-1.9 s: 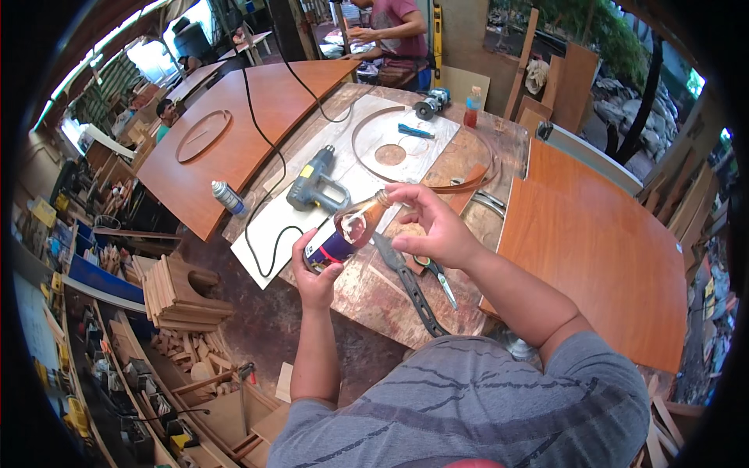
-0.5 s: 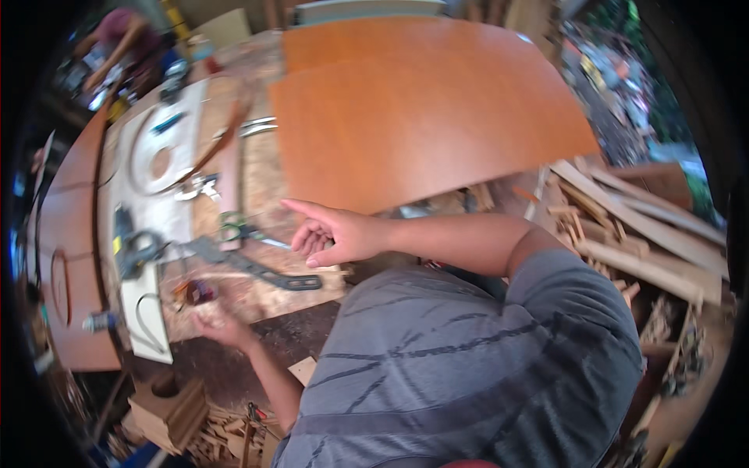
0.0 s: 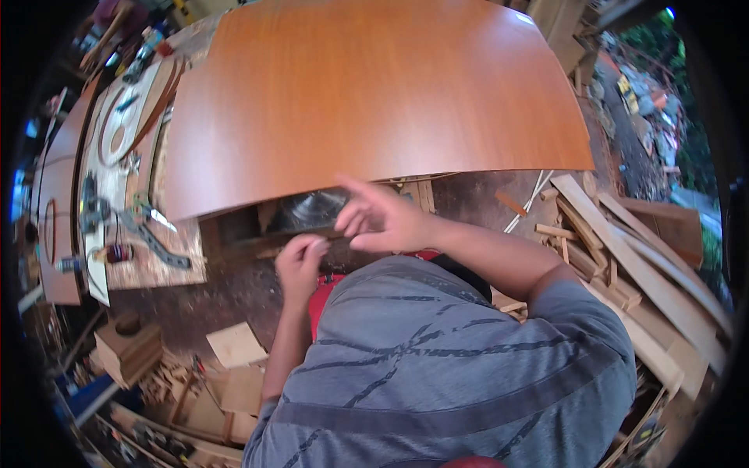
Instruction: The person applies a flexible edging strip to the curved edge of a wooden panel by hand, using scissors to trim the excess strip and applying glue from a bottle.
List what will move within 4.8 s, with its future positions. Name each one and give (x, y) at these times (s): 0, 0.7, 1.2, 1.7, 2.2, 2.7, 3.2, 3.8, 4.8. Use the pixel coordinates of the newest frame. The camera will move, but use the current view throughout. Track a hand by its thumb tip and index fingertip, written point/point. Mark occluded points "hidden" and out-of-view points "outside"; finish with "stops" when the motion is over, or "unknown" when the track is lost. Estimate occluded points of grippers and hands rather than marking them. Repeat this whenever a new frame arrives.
long brown edging strip: (316, 191) (408, 175) (418, 167) (415, 157) (411, 151) (409, 147) (407, 146) (398, 146) (393, 153)
left hand: (315, 239)/(317, 239) (412, 171)/(416, 177) stops
right hand: (358, 241)/(338, 176) (479, 169)/(461, 141) (450, 154)/(430, 162) (448, 153)/(433, 169) (450, 148)/(441, 164) (450, 148)/(443, 164) (452, 151)/(445, 166) (456, 138)/(449, 163) (409, 127)/(385, 145)

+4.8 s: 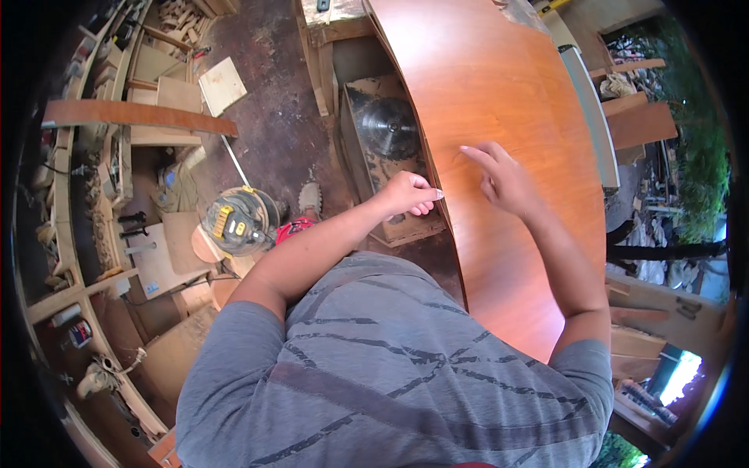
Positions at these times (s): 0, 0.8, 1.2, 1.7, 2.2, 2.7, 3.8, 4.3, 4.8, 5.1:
grey heat gun: hidden outside outside outside outside outside outside hidden outside (294, 26)
long brown edging strip: (441, 199) (406, 188) stops
left hand: (440, 189)/(433, 197) (395, 159)/(389, 168) (409, 164)/(406, 173) (479, 150)/(476, 153) (460, 112)/(458, 113) outside outside unknown
right hand: (487, 173)/(468, 146) (458, 290)/(480, 318) (440, 249)/(429, 270) (446, 248)/(432, 265) (429, 307)/(430, 317) (431, 53)/(471, 75) (368, 14)/(415, 30) (380, 33)/(428, 52) (352, 97)/(400, 121) (319, 183)/(351, 220)

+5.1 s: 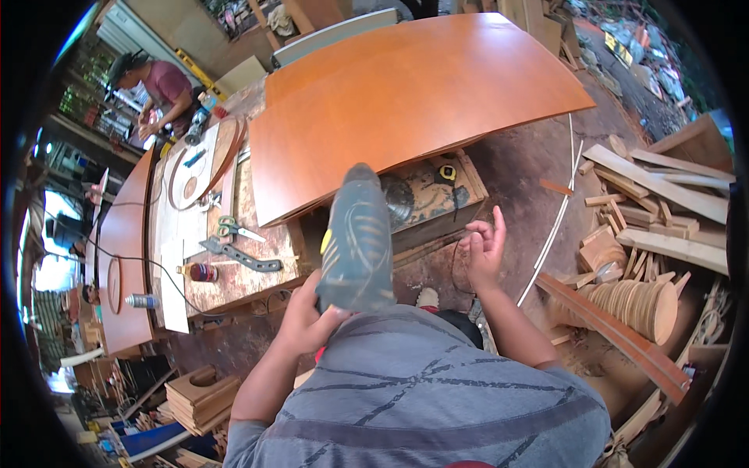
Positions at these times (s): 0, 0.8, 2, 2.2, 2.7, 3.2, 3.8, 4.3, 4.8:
grey heat gun: (355, 248) (432, 138) (495, 111) (469, 125) (439, 138) (473, 119) (262, 232) (100, 320) (107, 322)
left hand: (340, 304)/(338, 277) (396, 150)/(401, 170) (454, 120)/(455, 144) (424, 137)/(426, 160) (394, 153)/(399, 168) (432, 130)/(436, 153) (242, 272)/(266, 261) (118, 379)/(117, 335) (126, 341)/(119, 333)
right hand: (472, 230)/(495, 205) (517, 243)/(533, 230) (529, 241)/(546, 230) (528, 240)/(543, 229) (530, 240)/(545, 228) (533, 246)/(548, 234) (485, 217)/(498, 199) (427, 248)/(435, 226) (398, 268)/(407, 248)

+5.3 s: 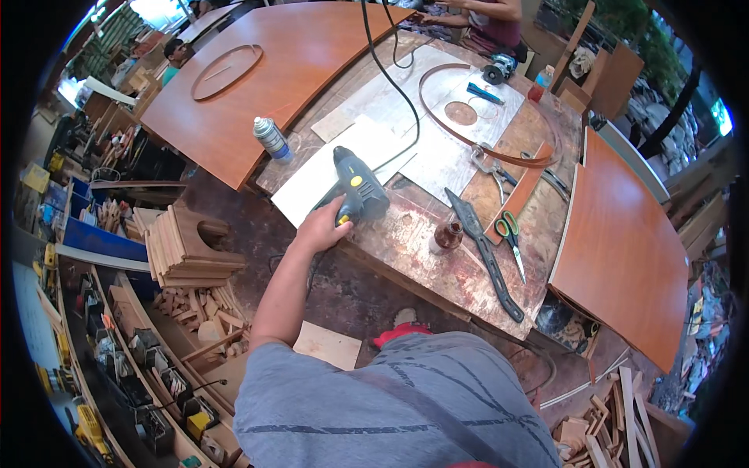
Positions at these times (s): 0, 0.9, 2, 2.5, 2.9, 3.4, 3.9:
grey heat gun: (356, 190) (380, 187) (589, 286) stops
long brown edging strip: (579, 314) (579, 314) (602, 332) stops
left hand: (350, 222)/(342, 195) (352, 193)/(347, 171) (609, 286)/(615, 280) stops
right hand: (524, 392)/(535, 387) (557, 376)/(568, 373) (631, 345)/(628, 340) (633, 349)/(631, 344) (637, 349)/(632, 339) (637, 349)/(633, 340) (632, 345)/(627, 334)

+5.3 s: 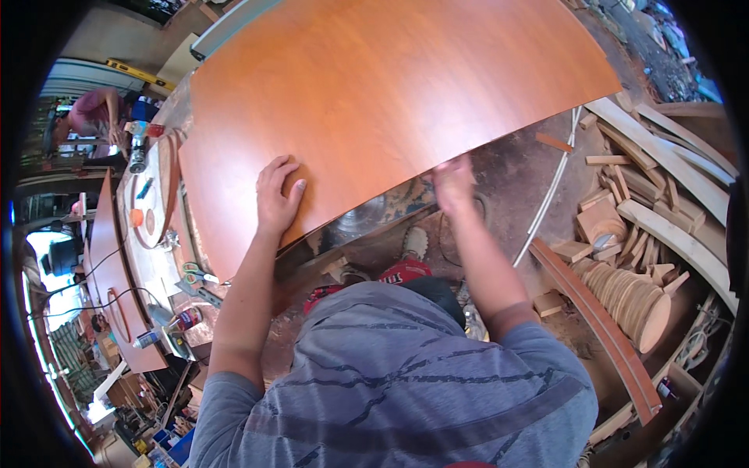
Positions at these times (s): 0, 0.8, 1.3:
long brown edging strip: (410, 179) (445, 172) (451, 164)
right hand: (435, 159)/(446, 141) (498, 141)/(490, 122) (509, 133)/(499, 115)

